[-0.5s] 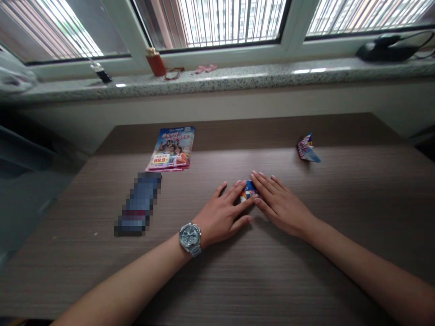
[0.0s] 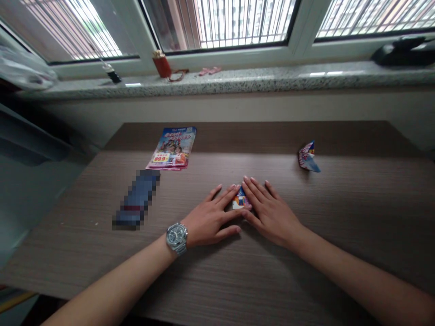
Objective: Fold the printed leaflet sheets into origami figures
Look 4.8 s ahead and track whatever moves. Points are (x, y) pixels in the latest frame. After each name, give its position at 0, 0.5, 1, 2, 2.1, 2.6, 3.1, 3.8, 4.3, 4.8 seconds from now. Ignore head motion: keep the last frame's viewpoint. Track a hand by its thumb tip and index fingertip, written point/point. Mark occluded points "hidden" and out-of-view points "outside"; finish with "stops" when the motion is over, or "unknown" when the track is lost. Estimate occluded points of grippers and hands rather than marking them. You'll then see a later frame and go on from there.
left hand: (240, 231)/(251, 207) (240, 230)/(251, 205) (240, 234)/(249, 206) (240, 233)/(248, 211) (239, 230)/(247, 210) (233, 234)/(242, 205) (233, 231)/(241, 205) (237, 229)/(245, 204) (233, 222)/(239, 198) (233, 222)/(242, 209)

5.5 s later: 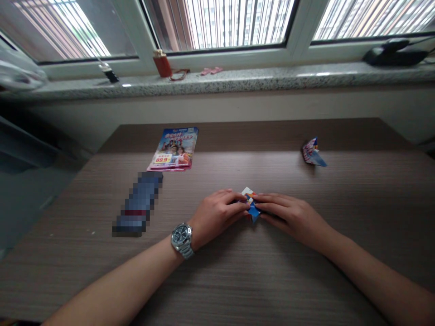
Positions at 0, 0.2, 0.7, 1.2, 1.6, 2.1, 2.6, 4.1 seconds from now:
left hand: (248, 214)/(252, 208) (248, 216)/(251, 207) (244, 209)/(243, 206) (243, 203)/(241, 202) (242, 201)/(241, 200) (244, 201)/(247, 195) (245, 203)/(248, 196) (248, 205)/(249, 200)
right hand: (264, 217)/(251, 208) (265, 214)/(254, 207) (264, 209)/(257, 205) (263, 203)/(261, 200) (262, 200)/(258, 198) (260, 200)/(254, 198) (256, 201)/(251, 191) (255, 200)/(255, 205)

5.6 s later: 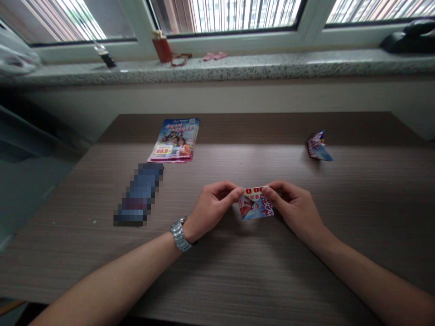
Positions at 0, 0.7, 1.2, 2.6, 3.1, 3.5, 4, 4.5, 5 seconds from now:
colorful partly folded leaflet: (256, 203) (254, 203) (254, 204) (251, 204) (247, 199) (245, 195) (244, 194) (245, 196) (246, 198)
left hand: (245, 191)/(244, 197) (247, 194)/(245, 193) (246, 191)/(243, 198) (249, 197)/(246, 196) (247, 195)/(241, 193) (244, 191)/(237, 190) (243, 191)/(237, 190) (245, 193)/(238, 191) (245, 195)/(245, 177)
right hand: (262, 189)/(261, 196) (262, 189)/(260, 196) (260, 190)/(259, 196) (252, 203)/(248, 205) (255, 201)/(253, 203) (259, 195)/(257, 200) (261, 193)/(258, 199) (258, 196)/(255, 199) (261, 196)/(255, 200)

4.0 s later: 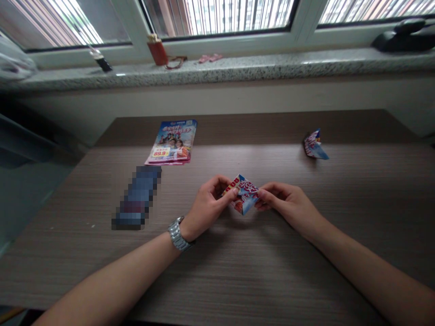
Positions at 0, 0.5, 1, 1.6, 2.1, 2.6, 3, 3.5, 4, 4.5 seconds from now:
colorful partly folded leaflet: (241, 195) (242, 196) (244, 198) (244, 200) (242, 203) (242, 203) (242, 203) (242, 205) (244, 207) (245, 209)
left hand: (240, 191)/(234, 190) (242, 193)/(235, 192) (242, 196)/(241, 177) (247, 201)/(243, 181) (247, 202)/(243, 185) (248, 202)/(243, 198) (247, 200)/(241, 198) (240, 191)/(239, 196) (242, 193)/(241, 197) (244, 197)/(243, 202)
right hand: (258, 193)/(256, 198) (255, 196)/(253, 199) (257, 196)/(252, 200) (256, 197)/(254, 202) (252, 201)/(252, 207) (251, 202)/(252, 208) (255, 199)/(248, 207) (254, 200)/(250, 208) stops

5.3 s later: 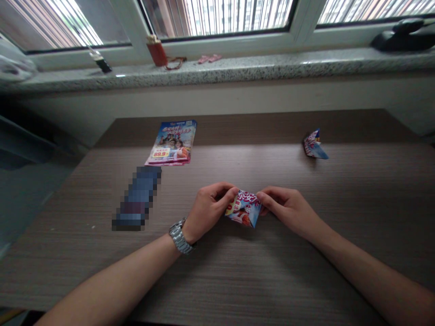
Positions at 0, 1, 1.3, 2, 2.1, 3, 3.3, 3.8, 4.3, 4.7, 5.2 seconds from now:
colorful partly folded leaflet: (244, 207) (244, 206) (244, 206) (243, 207) (243, 207) (250, 198) (249, 201) (252, 199) (252, 198) (251, 196) (251, 193)
left hand: (239, 191)/(240, 196) (240, 190)/(240, 196) (239, 190)/(240, 195) (237, 190)/(239, 194) (239, 190)/(239, 195) (243, 194)/(243, 194) (242, 195)/(242, 196) (245, 196)/(246, 193) (244, 197)/(245, 192) (240, 192)/(243, 190) (237, 192)/(238, 183)
right hand: (256, 196)/(255, 207) (257, 194)/(258, 201) (257, 194)/(257, 201) (259, 192)/(257, 203) (257, 194)/(255, 203) (258, 191)/(256, 197) (255, 195)/(252, 199) (256, 195)/(252, 200) (256, 195)/(252, 199) (263, 188)/(260, 197) (263, 186)/(259, 193)

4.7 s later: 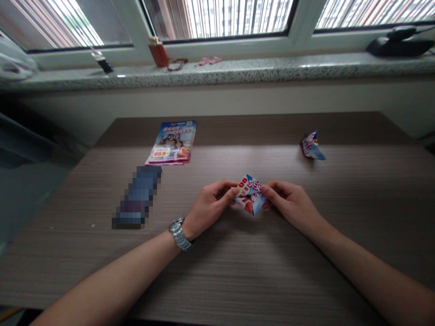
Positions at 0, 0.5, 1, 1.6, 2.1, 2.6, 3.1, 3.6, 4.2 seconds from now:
left hand: (239, 191)/(242, 189) (236, 191)/(238, 183) (231, 183)/(235, 183) (237, 193)/(239, 191) (238, 194)/(238, 193) (237, 197)/(242, 187) (237, 199)/(243, 188) (239, 199)/(245, 190) (241, 198)/(244, 192)
right hand: (261, 187)/(259, 196) (262, 185)/(257, 193) (261, 199)/(254, 182) (260, 195)/(257, 194) (258, 195)/(254, 194) (262, 194)/(254, 186) (264, 194)/(256, 191) (257, 198)/(255, 193) (253, 200)/(249, 196)

